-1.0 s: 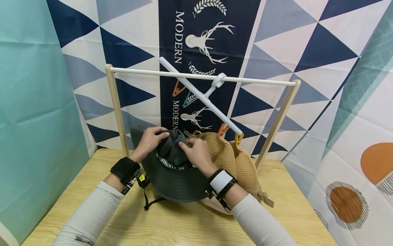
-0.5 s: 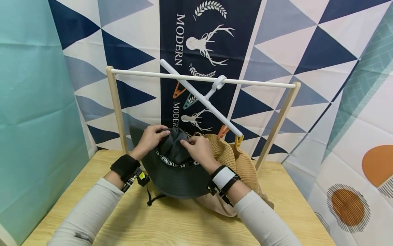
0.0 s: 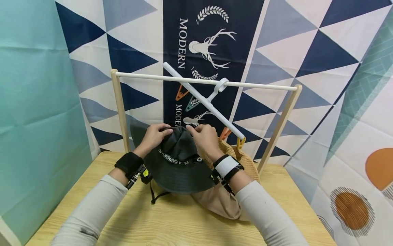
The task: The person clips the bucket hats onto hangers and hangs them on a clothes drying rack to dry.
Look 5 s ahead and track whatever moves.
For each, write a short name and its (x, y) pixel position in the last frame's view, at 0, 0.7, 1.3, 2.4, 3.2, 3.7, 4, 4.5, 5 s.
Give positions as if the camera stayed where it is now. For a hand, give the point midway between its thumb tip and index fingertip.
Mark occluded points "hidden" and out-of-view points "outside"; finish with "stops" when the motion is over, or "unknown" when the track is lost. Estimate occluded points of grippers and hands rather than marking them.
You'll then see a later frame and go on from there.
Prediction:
dark green bucket hat: (177, 160) (180, 159) (179, 159) (181, 154) (185, 153) (186, 154) (188, 152) stops
left hand: (179, 129) (183, 128) (181, 128) (181, 123) (184, 118) (186, 117) (186, 118) stops
right hand: (196, 133) (199, 112) (195, 106) (200, 108) (199, 108) (199, 109) (198, 111) (199, 113) (199, 114)

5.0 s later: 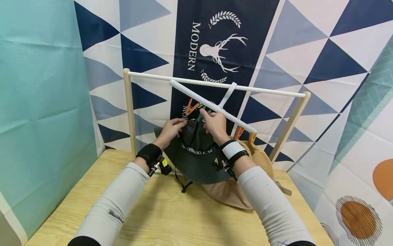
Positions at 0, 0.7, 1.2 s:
right hand: (208, 116) (211, 119) (216, 124)

